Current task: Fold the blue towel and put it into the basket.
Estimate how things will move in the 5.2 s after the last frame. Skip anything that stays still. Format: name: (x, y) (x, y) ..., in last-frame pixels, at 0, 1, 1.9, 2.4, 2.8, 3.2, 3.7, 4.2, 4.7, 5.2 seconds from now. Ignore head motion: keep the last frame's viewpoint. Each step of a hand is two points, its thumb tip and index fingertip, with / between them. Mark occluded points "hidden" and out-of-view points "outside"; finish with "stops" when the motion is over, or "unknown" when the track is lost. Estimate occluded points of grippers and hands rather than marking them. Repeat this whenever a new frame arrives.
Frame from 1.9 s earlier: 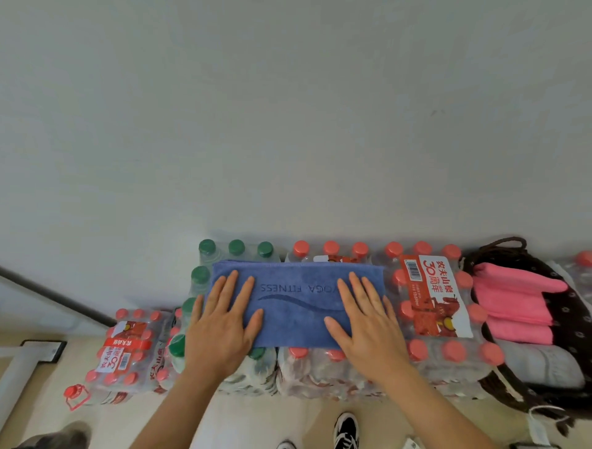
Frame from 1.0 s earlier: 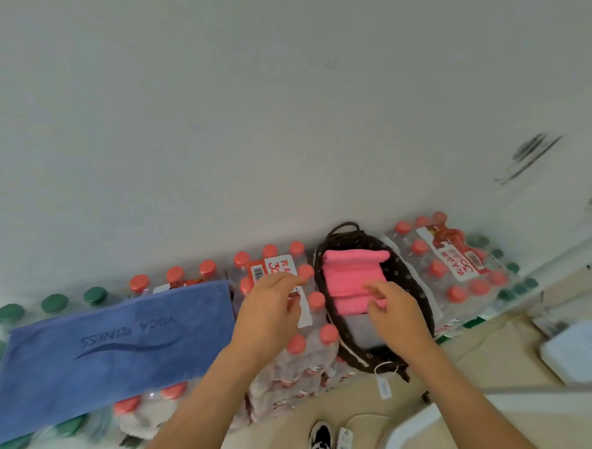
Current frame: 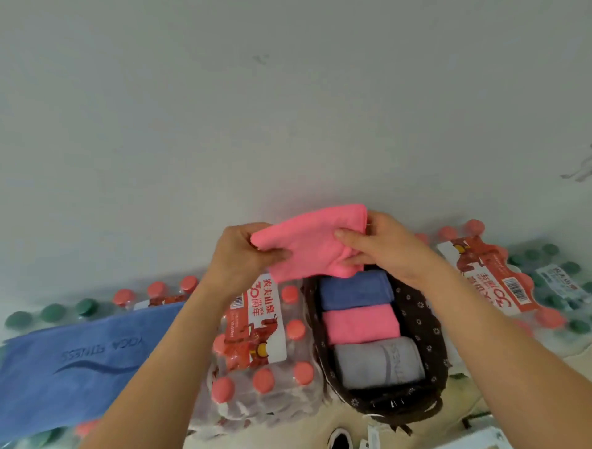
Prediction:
blue yoga fitness towel: (88, 370) (88, 370) (88, 370) (88, 370) (88, 370) (88, 370) (88, 370) (88, 370) (121, 355) (110, 357)
pink towel: (311, 241) (277, 300) (372, 311) (363, 296) (356, 296) (357, 295) (355, 294) (363, 299) stops
left hand: (287, 257)/(288, 239) (248, 283)/(237, 293) (330, 329)/(352, 309) (343, 304)/(357, 286) (361, 309)/(362, 286) (365, 310)/(358, 276) (359, 305)/(352, 264) (215, 343)/(211, 343) (173, 397)/(183, 371) (154, 377)/(155, 367)
right hand: (335, 236)/(331, 227) (279, 291)/(288, 282) (380, 309)/(380, 287) (381, 292)/(387, 258) (369, 300)/(368, 284) (365, 301)/(366, 270) (362, 292)/(361, 259) (230, 313)/(228, 286) (198, 387)/(174, 352) (174, 362)/(163, 349)

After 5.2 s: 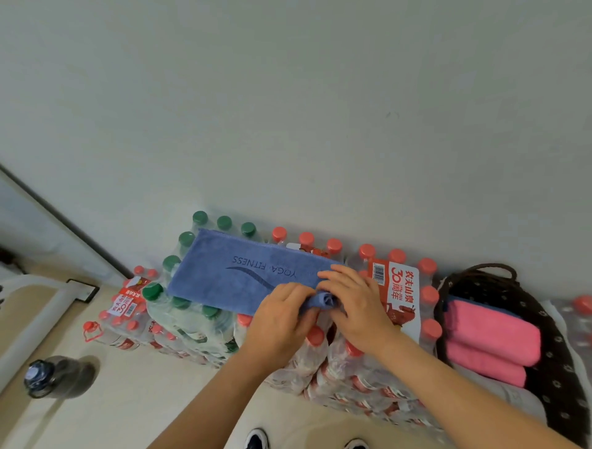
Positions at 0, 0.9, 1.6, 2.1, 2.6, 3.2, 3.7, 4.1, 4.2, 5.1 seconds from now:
blue yoga fitness towel: (252, 276) (348, 298) (359, 296) (378, 286) (366, 317) (381, 348) (384, 343) (381, 346) (384, 350) (388, 312)
left hand: (315, 308)/(315, 300) (288, 268)/(274, 255) (317, 286)/(315, 239) (436, 310)/(433, 259) (381, 283)/(364, 283) (390, 293)/(385, 292) (399, 287)/(382, 281) (399, 297)/(382, 284) (395, 306)/(381, 289) (373, 340)/(385, 337)
right hand: (329, 304)/(317, 289) (429, 296)/(434, 290) (340, 290)/(349, 261) (420, 285)/(416, 270) (431, 311)/(422, 278) (418, 307)/(417, 302) (427, 299)/(422, 292) (416, 318)/(424, 301) (418, 327)/(425, 307) (436, 352)/(416, 333)

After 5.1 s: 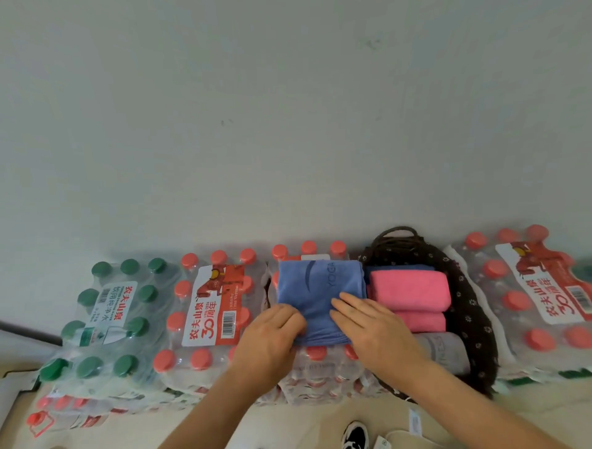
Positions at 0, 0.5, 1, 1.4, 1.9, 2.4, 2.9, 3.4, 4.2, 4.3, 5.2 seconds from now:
blue yoga fitness towel: (320, 301) (321, 303) (321, 288) (322, 290) (324, 309) (322, 309) (322, 312) (435, 335) (443, 331) (448, 330) (442, 331)
left hand: (293, 340)/(301, 333) (298, 320)/(305, 317) (297, 268)/(291, 275) (299, 268)/(285, 276) (302, 305)/(301, 302) (309, 328)/(298, 327) (308, 315)/(282, 299) (401, 328)/(406, 304) (422, 329)/(434, 309) (443, 334)/(444, 318) (439, 320)/(425, 285)
right hand: (351, 330)/(335, 317) (341, 322)/(342, 319) (343, 270)/(347, 277) (342, 275)/(352, 260) (345, 299)/(338, 285) (349, 330)/(354, 323) (345, 309)/(349, 302) (460, 335)/(456, 325) (484, 330)/(490, 342) (485, 351)/(497, 365) (478, 367)/(473, 365)

